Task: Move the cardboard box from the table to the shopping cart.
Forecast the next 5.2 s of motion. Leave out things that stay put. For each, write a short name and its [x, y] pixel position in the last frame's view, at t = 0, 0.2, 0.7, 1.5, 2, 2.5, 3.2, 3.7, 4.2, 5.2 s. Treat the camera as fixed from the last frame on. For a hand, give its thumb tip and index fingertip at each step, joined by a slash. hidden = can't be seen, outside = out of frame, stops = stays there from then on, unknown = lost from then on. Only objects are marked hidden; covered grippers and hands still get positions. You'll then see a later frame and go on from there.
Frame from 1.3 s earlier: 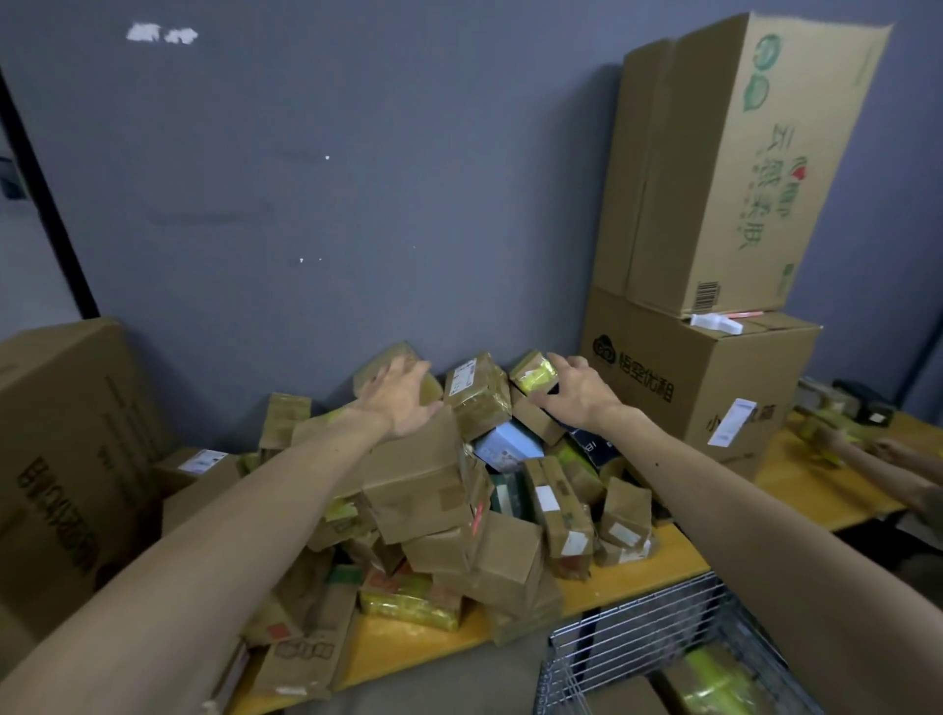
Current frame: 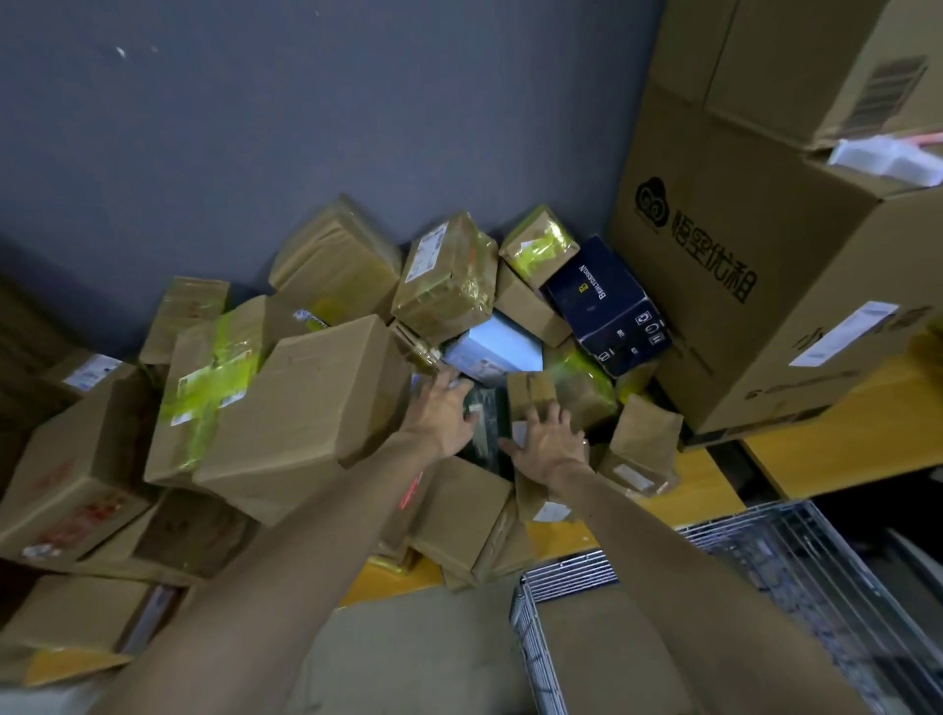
narrow taped box with white labels: [538, 442] [540, 444] [561, 448] outside outside outside [720, 661] [678, 652] [685, 648] [679, 639]
left hand: [477, 408]/[470, 379] [479, 420]/[473, 388] [499, 408]/[496, 371] [759, 542]/[760, 484] [917, 602]/[911, 549] [843, 617]/[836, 575] [665, 623]/[667, 598] [650, 611]/[653, 590] [645, 610]/[647, 593] unknown
right hand: [502, 439]/[533, 404] [506, 449]/[532, 407] [539, 447]/[561, 408] [903, 687]/outside outside outside [718, 708]/[724, 659] [682, 663]/[681, 632] [690, 658]/[687, 626] [687, 673]/[684, 631]

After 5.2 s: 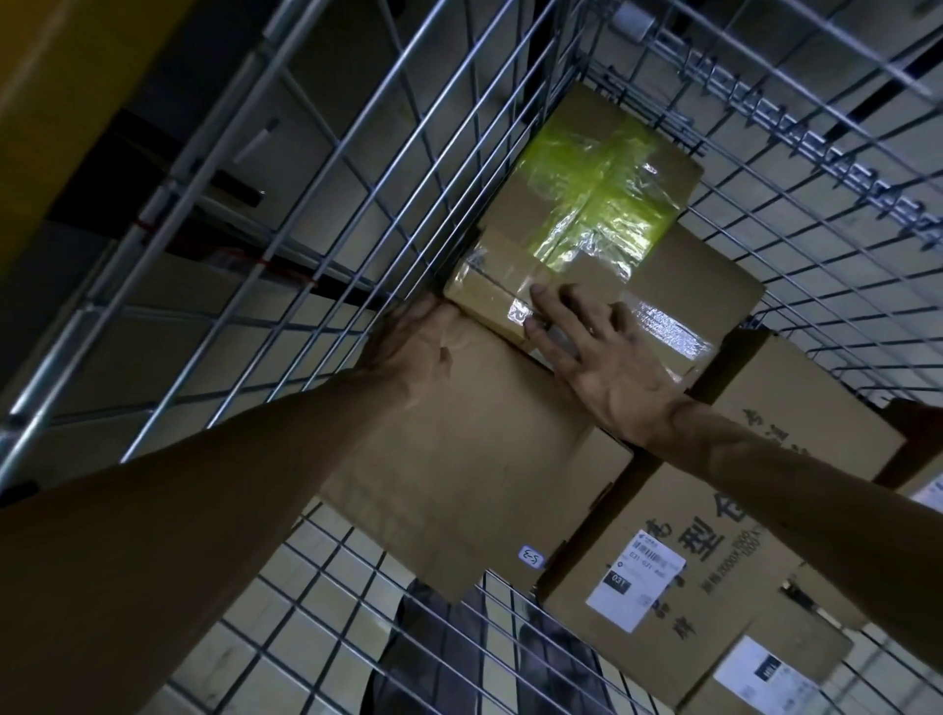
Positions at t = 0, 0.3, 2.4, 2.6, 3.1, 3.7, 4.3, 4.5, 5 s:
narrow taped box with white labels: [538, 327] [535, 325] [535, 352] stops
right hand: [569, 373]/[539, 313] [558, 379]/[525, 320] [620, 413]/[633, 377] [662, 459]/[684, 402] unknown

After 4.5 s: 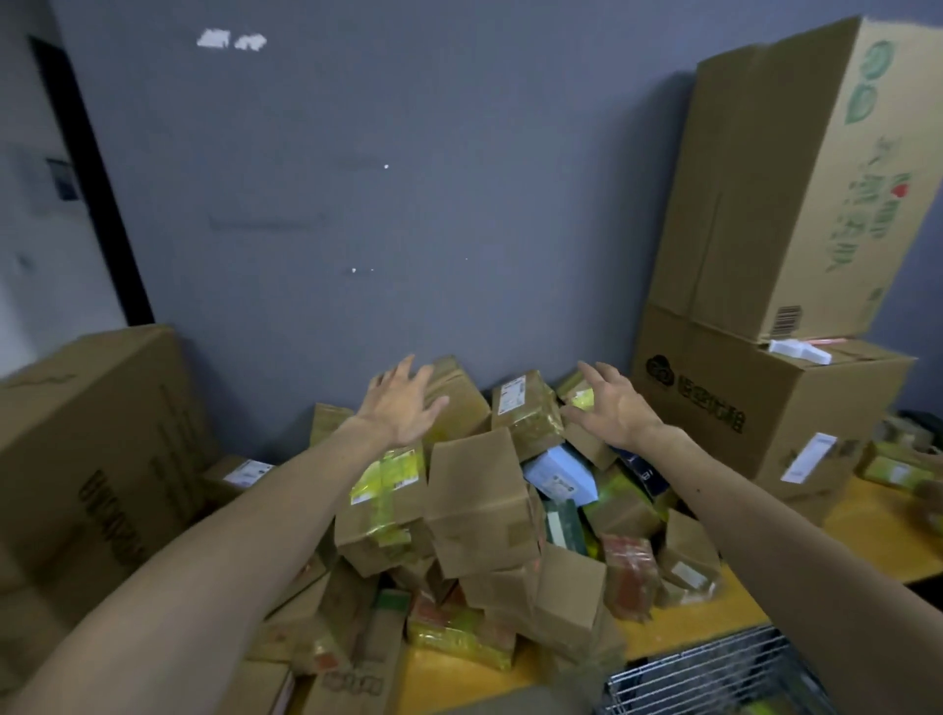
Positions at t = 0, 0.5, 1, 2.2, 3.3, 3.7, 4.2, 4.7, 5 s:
tall plain cardboard box: [480, 501] [480, 501] [476, 496] [509, 442] outside outside outside outside outside
left hand: [444, 394]/[429, 365] [449, 473]/[422, 437] [465, 541]/[443, 477] [494, 511]/[479, 419] outside/[940, 585] outside outside outside outside
right hand: [560, 404]/[582, 360] [500, 471]/[519, 421] [492, 532]/[499, 451] [513, 511]/[544, 426] outside outside outside outside outside

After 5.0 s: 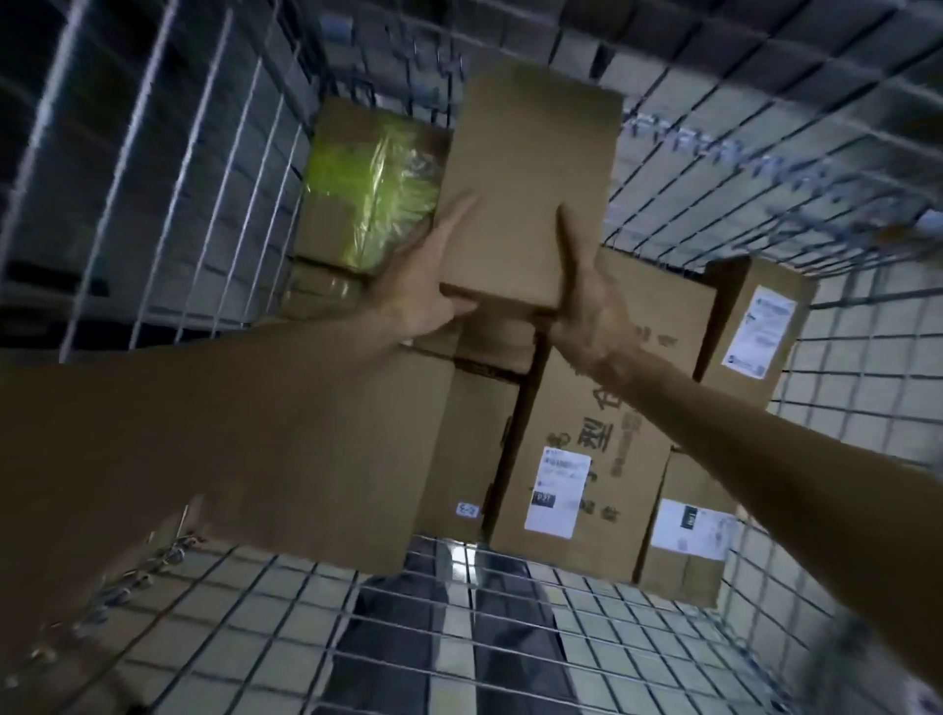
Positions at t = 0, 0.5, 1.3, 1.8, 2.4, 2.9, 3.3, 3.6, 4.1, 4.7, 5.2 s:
tall plain cardboard box: [528, 192] [542, 218] [517, 223] [520, 219] [523, 214] [518, 234] [515, 253] [519, 242] [520, 223] [514, 232] [512, 231]
left hand: [478, 311]/[472, 192] [474, 329]/[489, 222] [453, 299]/[457, 226] unknown
right hand: [536, 314]/[554, 247] [539, 333]/[578, 249] [533, 324]/[550, 239] unknown

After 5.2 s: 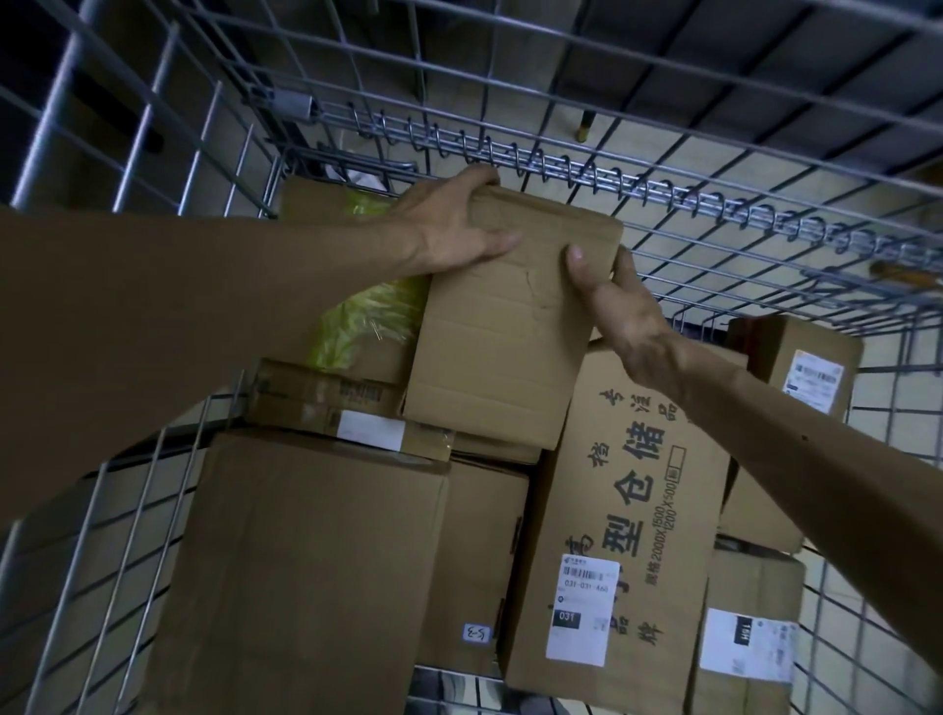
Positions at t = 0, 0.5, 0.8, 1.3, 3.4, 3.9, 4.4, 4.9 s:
left hand: [522, 232]/[500, 170] [520, 211]/[492, 200] [499, 208]/[474, 183] [481, 281]/[480, 225] [318, 500]/[336, 385] unknown
right hand: [569, 244]/[593, 237] [559, 227]/[579, 229] [550, 214]/[560, 224] [552, 275]/[584, 268] [685, 566]/[691, 520] unknown

